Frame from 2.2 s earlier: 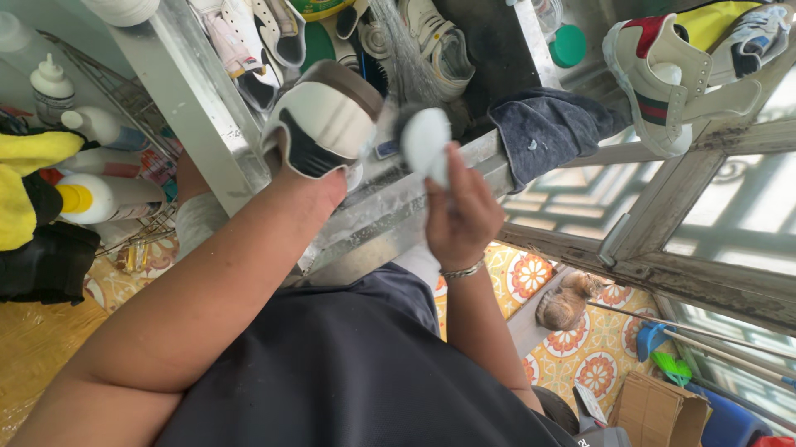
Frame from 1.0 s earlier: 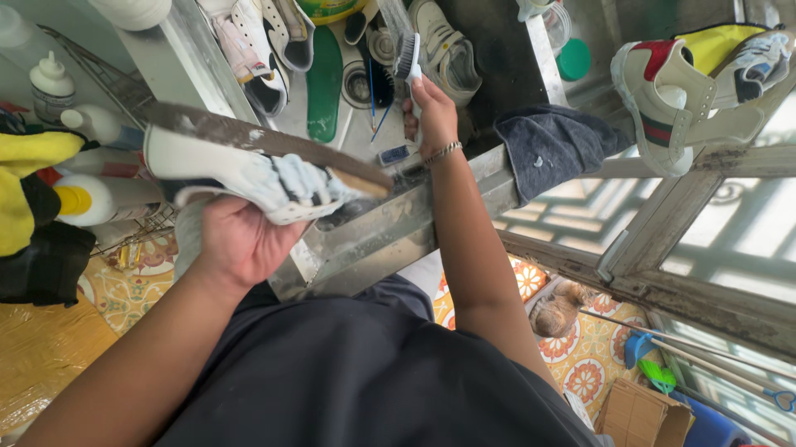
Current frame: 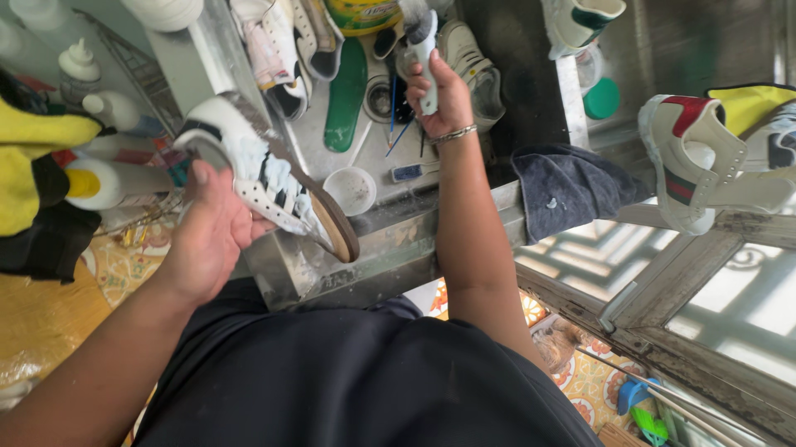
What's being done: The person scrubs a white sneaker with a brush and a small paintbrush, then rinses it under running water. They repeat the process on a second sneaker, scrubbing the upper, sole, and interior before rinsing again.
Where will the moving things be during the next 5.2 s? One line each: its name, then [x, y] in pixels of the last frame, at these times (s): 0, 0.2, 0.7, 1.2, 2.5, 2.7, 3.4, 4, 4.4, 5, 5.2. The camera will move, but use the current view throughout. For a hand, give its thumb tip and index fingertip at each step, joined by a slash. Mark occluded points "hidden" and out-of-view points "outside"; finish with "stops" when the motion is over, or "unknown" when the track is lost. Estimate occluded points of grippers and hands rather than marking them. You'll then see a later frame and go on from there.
white sneaker with black stripes and gum sole: [267, 178] [267, 194] [289, 225] [331, 237] [319, 183] [317, 177] [309, 180] [333, 228] [327, 224] [327, 219] [327, 208]
white scrub brush with dark bristles: [424, 56] [418, 77] [371, 205] [378, 210] [434, 64] [434, 56] [415, 92] [391, 183] [383, 189] [394, 195] [369, 222]
left hand: [194, 164]/[273, 146] [188, 160]/[266, 151] [263, 147]/[307, 188] [303, 184]/[340, 175] [279, 124]/[320, 143] [277, 116]/[323, 143] [252, 123]/[319, 144] [307, 227]/[346, 188] [269, 194]/[340, 184] [264, 181]/[330, 166] [264, 175]/[325, 157]
right hand: [431, 56]/[417, 60] [425, 97]/[426, 80] [377, 227]/[388, 194] [381, 230]/[397, 205] [440, 66]/[429, 63] [440, 54]/[428, 58] [416, 119]/[426, 93] [395, 207]/[410, 175] [382, 218]/[396, 185] [387, 221]/[401, 187] [378, 231]/[390, 197]

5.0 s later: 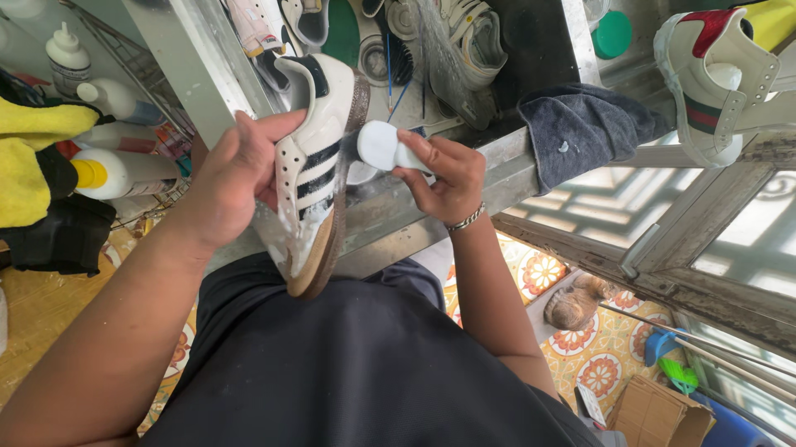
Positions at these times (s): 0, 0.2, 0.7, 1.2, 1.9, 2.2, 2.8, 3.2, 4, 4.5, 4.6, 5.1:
white sneaker with black stripes and gum sole: [318, 170] [318, 158] [320, 156] [298, 131] [309, 177] [325, 192] [307, 149] [286, 162] [298, 183] [285, 167] [279, 168] [293, 132]
white scrub brush with dark bristles: [388, 148] [365, 179] [371, 155] [431, 146] [456, 153] [449, 123] [395, 68] [376, 60] stops
left hand: [246, 124]/[318, 119] [245, 117]/[312, 110] [271, 125]/[315, 112] [221, 92]/[294, 81] [323, 207]/[330, 188] [313, 233]/[350, 195] [312, 171]/[332, 132] [354, 227]/[343, 155] [343, 243]/[348, 224] [338, 214]/[336, 190] [340, 218]/[333, 173] [308, 197]/[316, 129]
right hand: [383, 174]/[393, 135] [374, 186]/[383, 146] [374, 183]/[382, 143] [439, 174]/[413, 160] [434, 181]/[424, 163] [432, 155]/[422, 140] [434, 30]/[432, 21] [445, 45]/[438, 33] [368, 226]/[364, 156] [473, 61]/[451, 27] [478, 35]/[466, 10] [452, 12]/outside

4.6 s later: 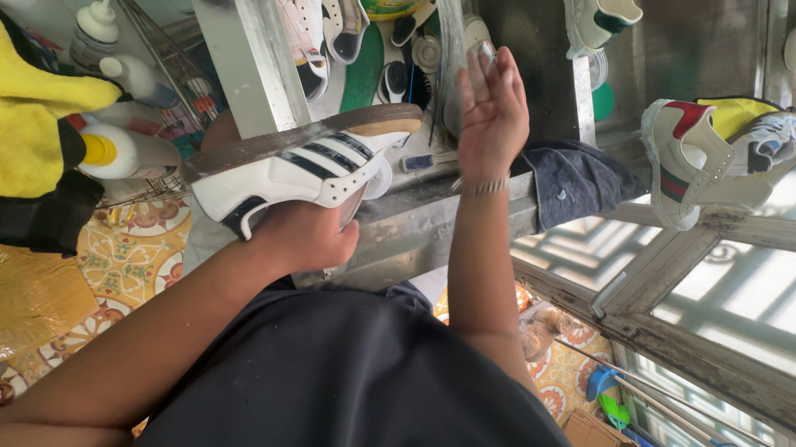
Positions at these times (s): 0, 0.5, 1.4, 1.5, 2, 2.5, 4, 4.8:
white sneaker with black stripes and gum sole: [303, 164] [323, 132] [332, 137] [339, 148] [341, 135] [340, 126] [322, 112] [346, 135]
white scrub brush with dark bristles: [394, 81] [394, 81] [394, 81] [394, 81] [394, 81] [394, 81] [454, 46] [485, 136]
left hand: [353, 221]/[355, 177] [329, 196]/[343, 133] [349, 216]/[376, 144] [353, 225]/[387, 160] [372, 212]/[385, 198] [355, 203]/[379, 139] [309, 121]/[335, 95] [392, 218]/[401, 151]
right hand: [505, 77]/[496, 53] [470, 48]/[471, 32] [408, 154]/[381, 93] [372, 171]/[346, 104] [333, 170]/[289, 137] [503, 54]/[495, 38] [442, 43]/[428, 38] [480, 154]/[506, 132]

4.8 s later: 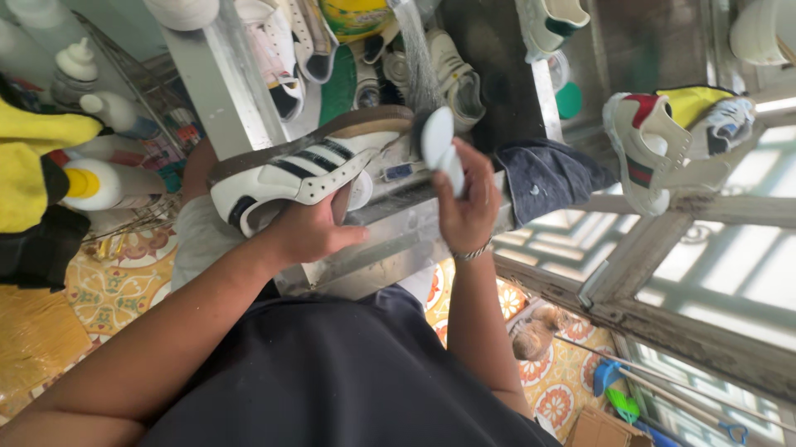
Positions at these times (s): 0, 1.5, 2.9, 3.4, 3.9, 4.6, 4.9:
white sneaker with black stripes and gum sole: [308, 164] [325, 172] [404, 77] [405, 72] [400, 96] [368, 109] [372, 111]
white scrub brush with dark bristles: [440, 147] [378, 207] [454, 43] [458, 23] [455, 46] [427, 58] [444, 47]
left hand: [364, 235]/[364, 171] [357, 231]/[359, 233] [401, 83]/[400, 78] [395, 54]/[395, 64] [399, 41]/[386, 70] [361, 84]/[357, 73] [346, 75]/[348, 93]
right hand: [437, 164]/[458, 141] [389, 223]/[405, 198] [426, 79]/[417, 87] [419, 69]/[418, 77] [410, 93]/[426, 99] [398, 124]/[407, 102] [471, 88]/[421, 95]

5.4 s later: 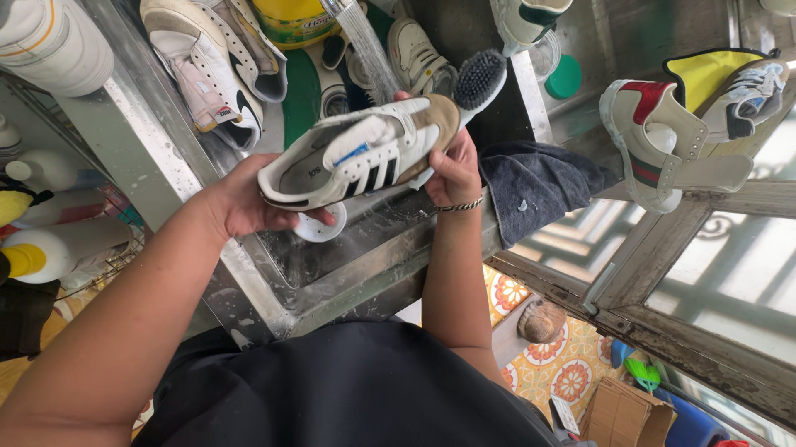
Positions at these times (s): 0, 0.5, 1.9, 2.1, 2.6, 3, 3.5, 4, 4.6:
white sneaker with black stripes and gum sole: [358, 151] [393, 111] [420, 111] [401, 129] [379, 223] [370, 275] [364, 312] [358, 309] [352, 339]
white scrub brush with dark bristles: [470, 97] [487, 119] [511, 166] [501, 161] [453, 161] [419, 190] [432, 199] [438, 195] [442, 227]
left hand: [294, 145]/[334, 177] [326, 100]/[336, 103] [326, 80]/[347, 89] [300, 120]/[322, 103] [306, 300]/[316, 254] [294, 384]/[312, 340] [354, 427]/[356, 338] [346, 425]/[340, 325] [306, 438]/[345, 356]
right hand: [434, 153]/[420, 100] [449, 100]/[456, 100] [498, 145]/[492, 135] [496, 153]/[476, 129] [458, 170]/[418, 146] [435, 203]/[392, 188] [424, 240]/[384, 202] [414, 246]/[399, 202] [416, 298]/[416, 246]

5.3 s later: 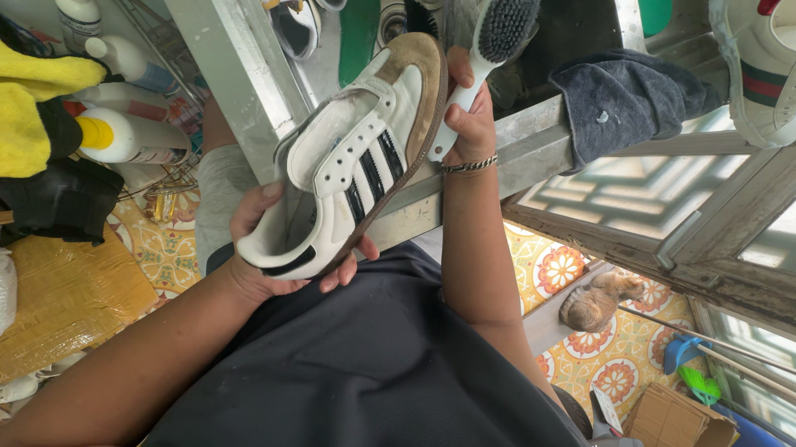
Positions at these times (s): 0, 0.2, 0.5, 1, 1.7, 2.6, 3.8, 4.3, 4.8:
white sneaker with black stripes and gum sole: [348, 161] [333, 155] [310, 151] [270, 138] outside outside outside hidden hidden
white scrub brush with dark bristles: [491, 56] [481, 50] [468, 55] [429, 44] [424, 57] [417, 60] [416, 51] [519, 39] [655, 24]
left hand: [270, 177]/[363, 195] [255, 163]/[345, 182] [239, 153]/[325, 167] [208, 154]/[296, 160] outside outside outside unknown
right hand: [448, 111]/[463, 82] [441, 100]/[454, 80] [428, 102]/[444, 82] [393, 89]/[406, 71] [405, 65]/[399, 62] [403, 60]/[393, 70] [400, 52]/[389, 55] [471, 42]/[477, 61] [609, 33]/[613, 54]

